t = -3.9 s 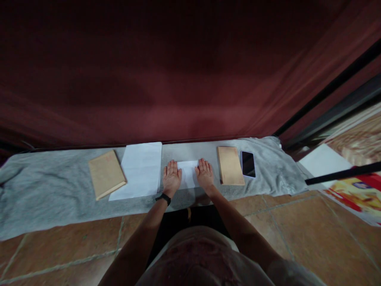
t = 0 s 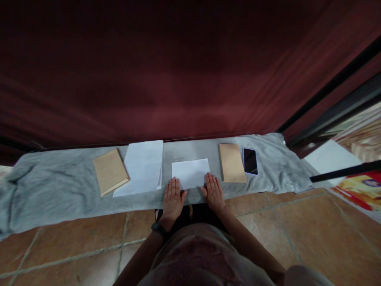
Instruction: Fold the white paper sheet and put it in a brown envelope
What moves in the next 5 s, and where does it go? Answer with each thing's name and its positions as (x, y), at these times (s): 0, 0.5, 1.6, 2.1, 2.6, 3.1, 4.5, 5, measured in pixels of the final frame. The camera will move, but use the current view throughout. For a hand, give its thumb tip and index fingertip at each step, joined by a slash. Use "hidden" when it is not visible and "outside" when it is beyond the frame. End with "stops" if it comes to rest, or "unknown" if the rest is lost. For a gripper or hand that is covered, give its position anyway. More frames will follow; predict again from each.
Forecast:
left hand: (185, 192)/(178, 179) (182, 192)/(176, 179) (184, 179)/(179, 169) (182, 179)/(176, 169) (188, 177)/(186, 166) (190, 175)/(191, 165) (186, 173)/(181, 164) (190, 173)/(190, 163)
right hand: (203, 188)/(206, 176) (205, 186)/(209, 174) (198, 178)/(200, 168) (202, 177)/(207, 167) (196, 175)/(198, 165) (192, 172)/(192, 164) (204, 169)/(209, 161) (192, 170)/(192, 163)

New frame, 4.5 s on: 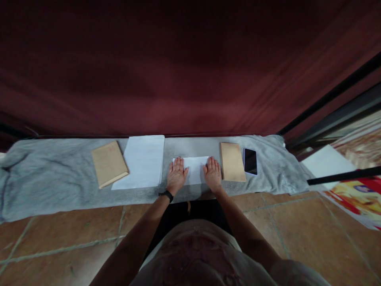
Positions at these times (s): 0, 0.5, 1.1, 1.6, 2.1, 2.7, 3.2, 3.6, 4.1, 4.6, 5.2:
left hand: (187, 169)/(182, 160) (190, 169)/(191, 160) (188, 168)/(187, 158) (185, 168)/(181, 158) (181, 170)/(176, 161) (189, 186)/(191, 174) (188, 189)/(185, 177) (185, 191)/(180, 178) (183, 191)/(177, 178) (186, 191)/(180, 177) (200, 184)/(197, 171)
right hand: (205, 167)/(210, 159) (192, 167)/(192, 160) (194, 166)/(196, 158) (200, 166)/(204, 157) (205, 167)/(210, 159) (192, 183)/(194, 172) (197, 185)/(200, 173) (201, 185)/(203, 173) (204, 185)/(207, 174) stops

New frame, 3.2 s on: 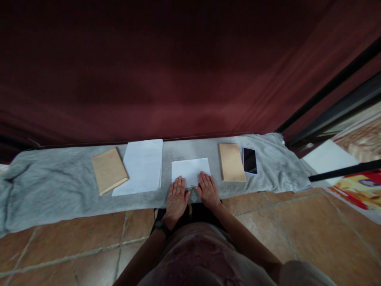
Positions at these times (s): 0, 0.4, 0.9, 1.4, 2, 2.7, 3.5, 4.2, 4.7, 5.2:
folded white paper sheet: (190, 173) (191, 174) (191, 173) (191, 173) (191, 172) (191, 172) (191, 173) (182, 167) (182, 172) (182, 174)
left hand: (188, 192)/(184, 180) (185, 194)/(180, 181) (183, 194)/(177, 181) (186, 193)/(180, 180) (199, 186)/(196, 173) (198, 181)/(195, 169) (197, 195)/(196, 182) (180, 179)/(181, 172) (178, 178)/(175, 170) (178, 174)/(173, 171)
right hand: (197, 187)/(199, 175) (201, 187)/(203, 175) (204, 187)/(207, 176) (205, 188)/(208, 176) (205, 188)/(208, 176) (205, 187)/(208, 175) (209, 173)/(210, 170) (187, 183)/(186, 172) (188, 189)/(185, 180) (190, 188)/(189, 179)

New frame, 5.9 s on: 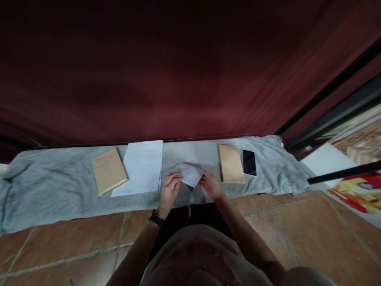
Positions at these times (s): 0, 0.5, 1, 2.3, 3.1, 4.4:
left hand: (179, 181)/(183, 181) (183, 179)/(181, 173) (185, 179)/(184, 172) (194, 196)/(198, 183) (198, 199)/(196, 183) (192, 190)/(189, 178)
right hand: (202, 171)/(198, 173) (198, 179)/(199, 178) (206, 177)/(206, 176) (194, 188)/(192, 178) (197, 193)/(198, 181) (202, 189)/(204, 177)

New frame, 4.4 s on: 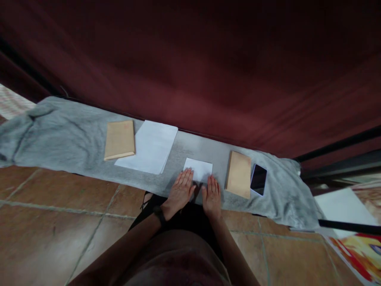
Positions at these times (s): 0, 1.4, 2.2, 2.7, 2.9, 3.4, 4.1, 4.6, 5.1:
left hand: (193, 187)/(193, 173) (187, 177)/(183, 165) (198, 176)/(201, 165) (195, 172)/(193, 161) (192, 171)/(190, 160) (188, 171)/(185, 160) (201, 185)/(202, 173) (198, 184)/(193, 169) (197, 183)/(191, 168)
right hand: (204, 189)/(208, 177) (204, 183)/(211, 174) (201, 173)/(202, 165) (202, 173)/(208, 165) (203, 174)/(210, 166) (208, 177)/(214, 168) (202, 186)/(201, 175) (202, 188)/(208, 177) (204, 189)/(210, 179)

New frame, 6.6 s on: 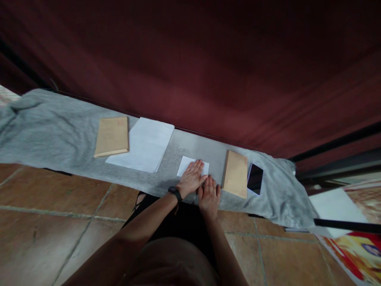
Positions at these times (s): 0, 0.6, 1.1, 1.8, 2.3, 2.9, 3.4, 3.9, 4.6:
left hand: (206, 177)/(204, 164) (191, 172)/(188, 160) (188, 172)/(188, 161) (194, 173)/(188, 160) (194, 174)/(189, 160) (186, 172)/(185, 162) (198, 185)/(201, 175) (199, 192)/(204, 181) (186, 178)/(184, 167)
right hand: (201, 189)/(206, 178) (203, 186)/(208, 175) (191, 170)/(195, 162) (199, 174)/(207, 165) (203, 178)/(209, 169) (208, 181)/(211, 172) (208, 182)/(211, 172) (200, 178)/(200, 169) (200, 181)/(204, 171)

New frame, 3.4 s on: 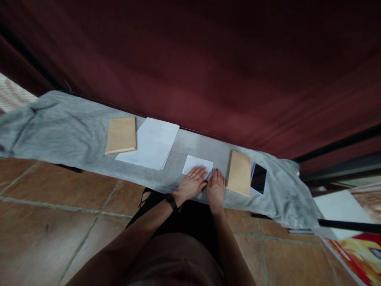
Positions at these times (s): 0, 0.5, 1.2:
left hand: (203, 183)/(206, 173) (203, 189)/(208, 179) (191, 176)/(189, 165)
right hand: (212, 180)/(215, 171) (204, 176)/(205, 167) (204, 179)/(208, 169)

